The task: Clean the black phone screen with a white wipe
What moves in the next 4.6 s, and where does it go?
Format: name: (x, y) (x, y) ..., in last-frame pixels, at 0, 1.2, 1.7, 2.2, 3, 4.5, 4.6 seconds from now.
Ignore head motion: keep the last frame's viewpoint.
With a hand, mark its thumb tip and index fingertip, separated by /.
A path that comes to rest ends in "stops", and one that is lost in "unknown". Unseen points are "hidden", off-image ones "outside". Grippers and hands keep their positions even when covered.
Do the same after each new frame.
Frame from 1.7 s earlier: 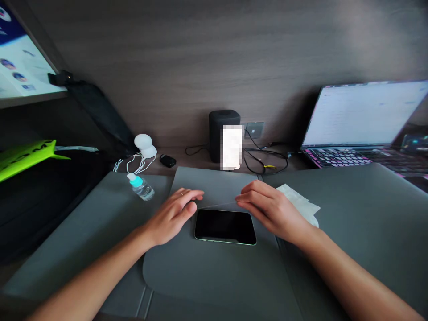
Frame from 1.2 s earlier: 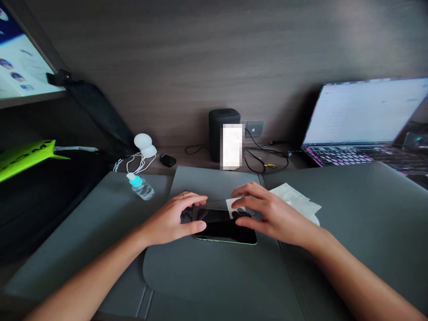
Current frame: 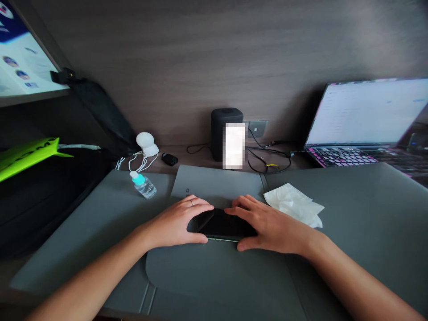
white wipe: (294, 205) (294, 205) (294, 205) (282, 208) (238, 224) (237, 227) (240, 229)
left hand: (206, 239)/(218, 209) (204, 236)/(216, 211) (205, 237)/(215, 216) stops
right hand: (237, 250)/(224, 212) (238, 243)/(224, 213) (247, 221)/(237, 198) (274, 201)/(273, 203) (238, 228)/(232, 232) (236, 222)/(231, 229) (236, 223)/(233, 231)

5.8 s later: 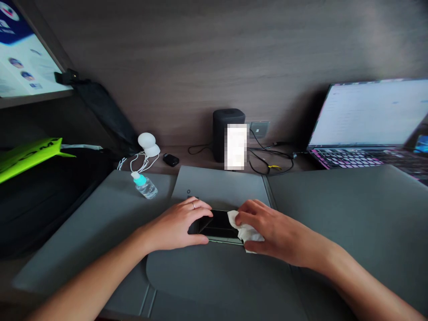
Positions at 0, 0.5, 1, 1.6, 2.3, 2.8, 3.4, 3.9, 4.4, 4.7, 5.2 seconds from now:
white wipe: (245, 231) (235, 234) (241, 233) (231, 226) (229, 223) (233, 231) (229, 228) (230, 227) (236, 233) (234, 231) (235, 224)
right hand: (248, 244)/(240, 232) (236, 243)/(232, 234) (237, 236)/(232, 233) (233, 227)/(226, 230) (233, 224)/(228, 227) (230, 228)/(226, 232) (231, 221)/(225, 224) (235, 223)/(229, 228) (236, 226)/(229, 231) (233, 224)/(227, 229) (235, 220)/(229, 224)

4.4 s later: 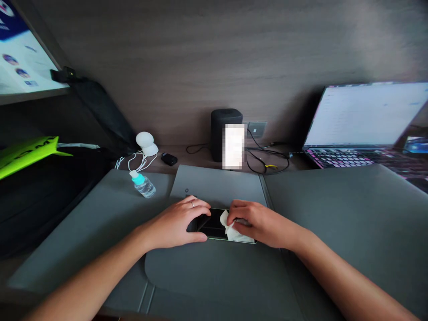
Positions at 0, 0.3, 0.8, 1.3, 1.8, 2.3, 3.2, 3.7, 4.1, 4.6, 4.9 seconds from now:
white wipe: (233, 229) (231, 228) (232, 220) (230, 225) (233, 226) (232, 227) (225, 217) (221, 223) (221, 223) (223, 222) (231, 227)
left hand: (204, 235)/(213, 217) (204, 235)/(213, 217) (203, 234)/(211, 216) (204, 235)/(213, 216) (205, 233)/(213, 217) (204, 233)/(212, 216) (205, 233)/(215, 216) (205, 233)/(215, 214) (205, 233)/(217, 205) stops
right hand: (233, 223)/(226, 227) (230, 220)/(225, 225) (232, 217)/(227, 220) (228, 223)/(226, 225) (232, 238)/(226, 220) (235, 231)/(228, 225) (228, 216)/(225, 221) (229, 221)/(226, 227) (225, 223)/(220, 228) stops

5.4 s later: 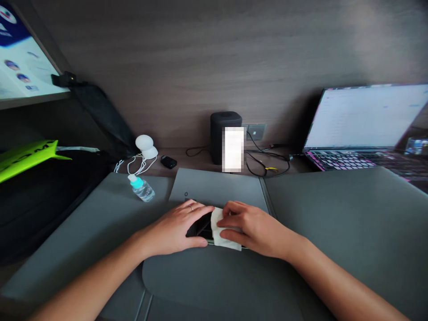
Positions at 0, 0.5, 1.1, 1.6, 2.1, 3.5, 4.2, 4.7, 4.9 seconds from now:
white wipe: (223, 230) (232, 229) (222, 231) (234, 229) (233, 234) (231, 232) (219, 227) (231, 226) (217, 236)
right hand: (225, 232)/(222, 230) (227, 226)/(225, 230) (226, 236)/(215, 232) (236, 227)/(229, 231) (239, 234)/(232, 236) (238, 230)/(230, 237) (229, 228)/(218, 231) (230, 226)/(222, 231) (227, 233)/(217, 239)

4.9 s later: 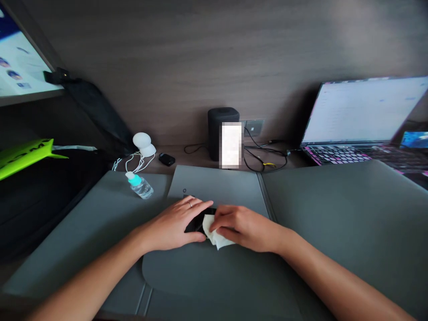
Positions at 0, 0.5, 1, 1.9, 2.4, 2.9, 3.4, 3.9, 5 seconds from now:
white wipe: (215, 232) (230, 225) (214, 226) (224, 217) (220, 223) (221, 222) (209, 236) (221, 219) (211, 228)
clear screen protector: (199, 222) (211, 225) (200, 224) (213, 226) (208, 227) (209, 227) (194, 225) (209, 228) (198, 226)
left hand: (203, 236)/(214, 203) (204, 238)/(215, 204) (204, 238)/(215, 204) (203, 236)/(217, 210) (203, 237)/(218, 211) (203, 237)/(217, 211) (205, 237)/(217, 215) (203, 237)/(216, 212) (204, 237)/(216, 215)
right hand: (224, 229)/(215, 235) (229, 224)/(221, 230) (221, 222)/(214, 227) (225, 217)/(221, 223) (223, 217)/(218, 223) (223, 222)/(218, 229) (220, 230)/(212, 235) (222, 218)/(215, 221) (223, 227)/(215, 232)

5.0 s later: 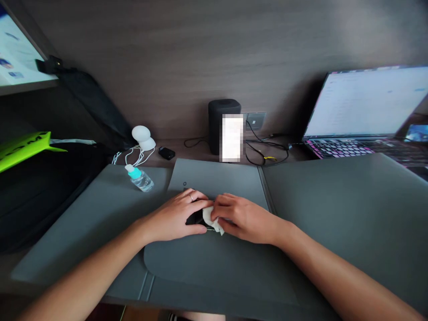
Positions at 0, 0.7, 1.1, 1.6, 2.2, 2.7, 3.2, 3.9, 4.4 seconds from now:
white wipe: (212, 219) (220, 217) (223, 218) (215, 219) (205, 214) (228, 221) (239, 221) (257, 185) (257, 185)
clear screen protector: (199, 218) (206, 219) (207, 219) hidden hidden (204, 216) (213, 216) (222, 215) (222, 217)
left hand: (205, 228)/(217, 207) (205, 228)/(217, 205) (205, 228)/(217, 204) (206, 228)/(216, 201) stops
right hand: (224, 219)/(216, 223) (226, 219)/(217, 221) (227, 218)/(216, 218) (219, 235)/(212, 224) (217, 236)/(205, 226) (232, 227)/(221, 229) (241, 218)/(236, 225) (242, 233)/(232, 204) (245, 232)/(238, 207)

